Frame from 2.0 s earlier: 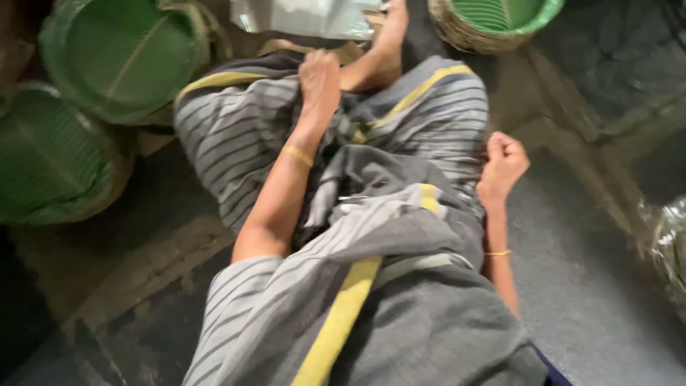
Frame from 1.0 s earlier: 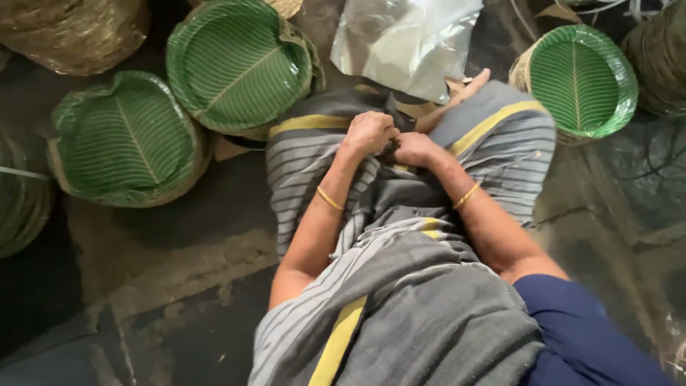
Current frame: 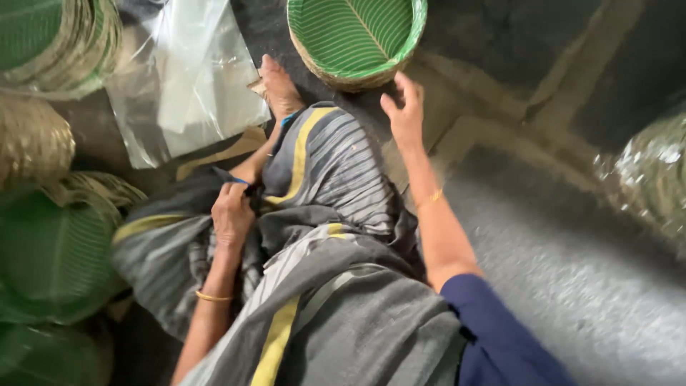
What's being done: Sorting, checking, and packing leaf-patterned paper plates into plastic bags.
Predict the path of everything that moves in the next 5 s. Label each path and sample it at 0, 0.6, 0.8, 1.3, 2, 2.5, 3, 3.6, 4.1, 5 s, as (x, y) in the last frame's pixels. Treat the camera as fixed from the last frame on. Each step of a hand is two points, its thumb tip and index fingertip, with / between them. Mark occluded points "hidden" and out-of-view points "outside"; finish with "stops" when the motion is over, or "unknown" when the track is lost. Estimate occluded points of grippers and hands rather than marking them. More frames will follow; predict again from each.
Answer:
bunch of green leaf-patterned paper plates: (357, 19) (376, 13) outside (334, 120) (277, 188) (289, 183) (271, 177) (249, 177) (241, 185) (355, 163)
left hand: (246, 198)/(248, 184) (365, 79)/(364, 77) (352, 40)/(364, 27) (336, 164)/(322, 168) (307, 208)/(327, 203) (339, 195)/(331, 192) (295, 202)/(305, 193) (272, 194)/(278, 183) (282, 200)/(259, 169) (125, 128)/(119, 121)
right hand: (383, 97)/(396, 74) (385, 116)/(389, 106) (390, 118)/(392, 110) (374, 149)/(366, 87) (284, 227)/(284, 150) (288, 229)/(295, 149) (278, 175)/(272, 127) (260, 173)/(253, 126) (262, 220)/(247, 141) (417, 166)/(406, 132)

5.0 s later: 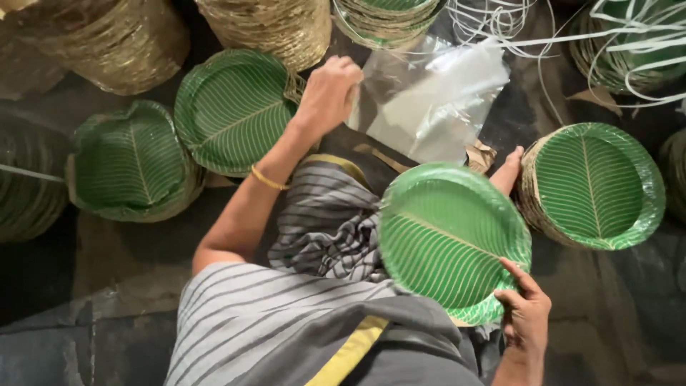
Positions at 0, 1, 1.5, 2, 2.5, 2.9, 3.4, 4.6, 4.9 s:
bunch of green leaf-patterned paper plates: (453, 242) (465, 202) (491, 185) (453, 202) (458, 192) (441, 198) (453, 204) (483, 203) (513, 200)
green leaf-patterned paper plate: hidden (244, 26) (443, 187) (430, 186) (326, 120) (260, 78) stops
green leaf-patterned paper plate: hidden hidden hidden hidden (458, 193) (426, 188) (421, 188) (357, 130) (357, 130)
left hand: (352, 90)/(356, 83) (342, 49)/(340, 33) (450, 223)/(453, 209) (389, 193)/(397, 192) unknown
right hand: (503, 290)/(515, 258) (497, 244)/(505, 219) (469, 223)/(477, 216) (446, 232)/(457, 217) (528, 250)/(514, 242) (466, 230)/(468, 218) (471, 236)/(477, 226) (517, 250)/(546, 232) (500, 263)/(585, 274)

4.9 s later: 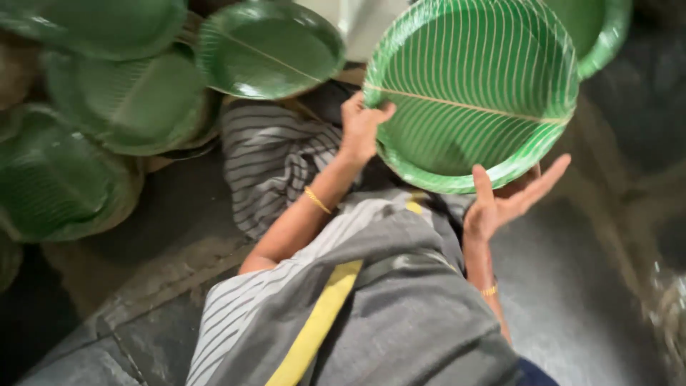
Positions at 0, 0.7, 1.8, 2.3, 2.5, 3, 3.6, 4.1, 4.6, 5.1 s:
bunch of green leaf-patterned paper plates: (472, 96) (450, 125) (437, 128) (430, 130) (429, 129) (417, 122) (384, 97) (389, 104) (392, 105) (393, 109)
green leaf-patterned paper plate: (107, 16) (107, 16) outside outside outside outside hidden hidden hidden hidden
green leaf-patterned paper plate: (270, 49) (289, 76) outside outside outside outside hidden hidden hidden hidden
bunch of green leaf-patterned paper plates: hidden hidden hidden hidden hidden (561, 27) (559, 31) (549, 30) (540, 29) outside
left hand: (392, 109)/(389, 99) (273, 101)/(276, 96) outside unknown
right hand: (468, 170)/(556, 157) (463, 180)/(478, 160) (454, 174)/(465, 157) (449, 176)/(460, 162) (448, 173)/(459, 158) (443, 166)/(452, 152) (416, 145)/(423, 124) (418, 149)/(425, 131) stops

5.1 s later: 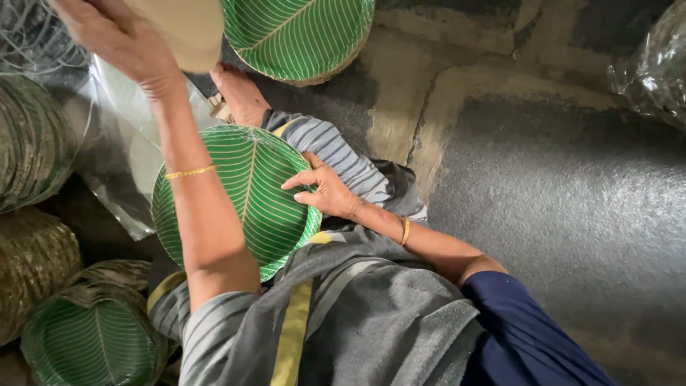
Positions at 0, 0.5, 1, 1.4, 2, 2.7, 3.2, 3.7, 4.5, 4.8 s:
bunch of green leaf-patterned paper plates: (238, 204) (236, 205) (240, 201) (243, 199) (288, 149) (302, 153) (306, 119) (209, 230) (185, 250) (180, 264)
bunch of green leaf-patterned paper plates: (182, 27) (277, 13) (287, 22) (231, 71) (74, 211) (157, 269) (141, 267) (145, 271) (169, 277) (161, 288)
left hand: outside (291, 58)/(291, 62) (301, 70)/(301, 70) (201, 28)/(197, 9) (114, 270)/(40, 296) (252, 234)/(249, 221) (221, 312)/(206, 301) (187, 303)/(178, 306) (177, 309)/(173, 303) (146, 341)/(142, 333)
right hand: (297, 200)/(285, 186) (297, 199)/(283, 186) (298, 199)/(285, 184) (301, 196)/(288, 180) (345, 121)/(331, 120) (379, 122)/(378, 129) (366, 133)/(355, 97) (213, 239)/(193, 226) (206, 314)/(186, 260) (207, 334)/(176, 276)

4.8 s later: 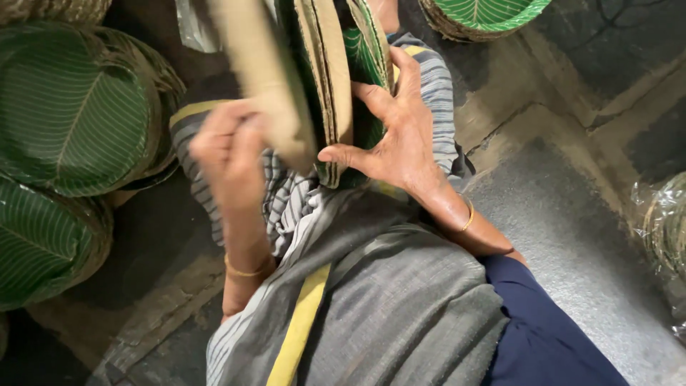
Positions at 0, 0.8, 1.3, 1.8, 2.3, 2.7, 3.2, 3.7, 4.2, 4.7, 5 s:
bunch of green leaf-patterned paper plates: (368, 70) (375, 66) (380, 66) (370, 82) (388, 89) (442, 103) (438, 83) (466, 85) (471, 70) (455, 75) (473, 98)
bunch of green leaf-patterned paper plates: (319, 80) (319, 82) (327, 76) (267, 80) (330, 69) (408, 61) (437, 83) (466, 86) (470, 71) (455, 75) (473, 98)
left hand: (256, 119)/(260, 109) (290, 122)/(291, 112) (345, 122)/(334, 106) (267, 131)/(264, 113) (343, 137)/(329, 108) (343, 114)/(347, 108) (384, 51)/(375, 27) (403, 71)/(392, 49) (402, 54)/(394, 50) (410, 28)/(405, 25) (404, 77)/(397, 79)
right hand: (323, 154)/(351, 79) (336, 143)/(356, 80) (336, 159)/(357, 82) (356, 132)/(365, 87) (392, 125)/(404, 70) (499, 85)/(497, 59) (481, 112)/(527, 61) (402, 103)/(450, 55) (416, 95)/(446, 33) (390, 122)/(406, 55) (401, 104)/(439, 51)

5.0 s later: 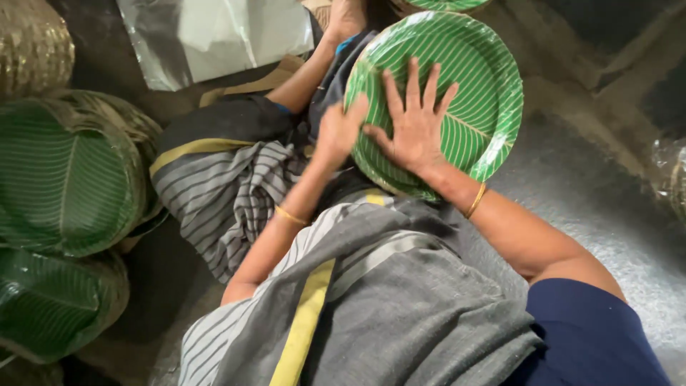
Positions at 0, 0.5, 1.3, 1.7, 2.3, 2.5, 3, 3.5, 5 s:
bunch of green leaf-patterned paper plates: (434, 105) (436, 110) (429, 108) (425, 112) (435, 119) (433, 117) (426, 100) stops
bunch of green leaf-patterned paper plates: (434, 105) (436, 110) (429, 108) (425, 112) (435, 119) (433, 117) (426, 100) stops
clear plastic bag: (214, 38) (214, 38) (210, 21) (203, 26) outside (254, 17) (377, 97) (355, 105) (435, 84)
left hand: (364, 99)/(359, 101) (369, 90)/(364, 90) (280, 33)/(271, 28) (271, 29)/(266, 30) (196, 15)/(198, 18) (292, 85)/(291, 79) (368, 156)/(360, 133) (380, 142)/(363, 128) (405, 167)/(409, 142)
right hand: (366, 127)/(389, 70) (365, 120)/(393, 66) (361, 128)/(387, 74) (358, 129)/(383, 75) (362, 129)/(384, 76) (381, 114)/(386, 80) (392, 106)/(390, 108) (380, 108)/(385, 115) (422, 120)/(421, 123)

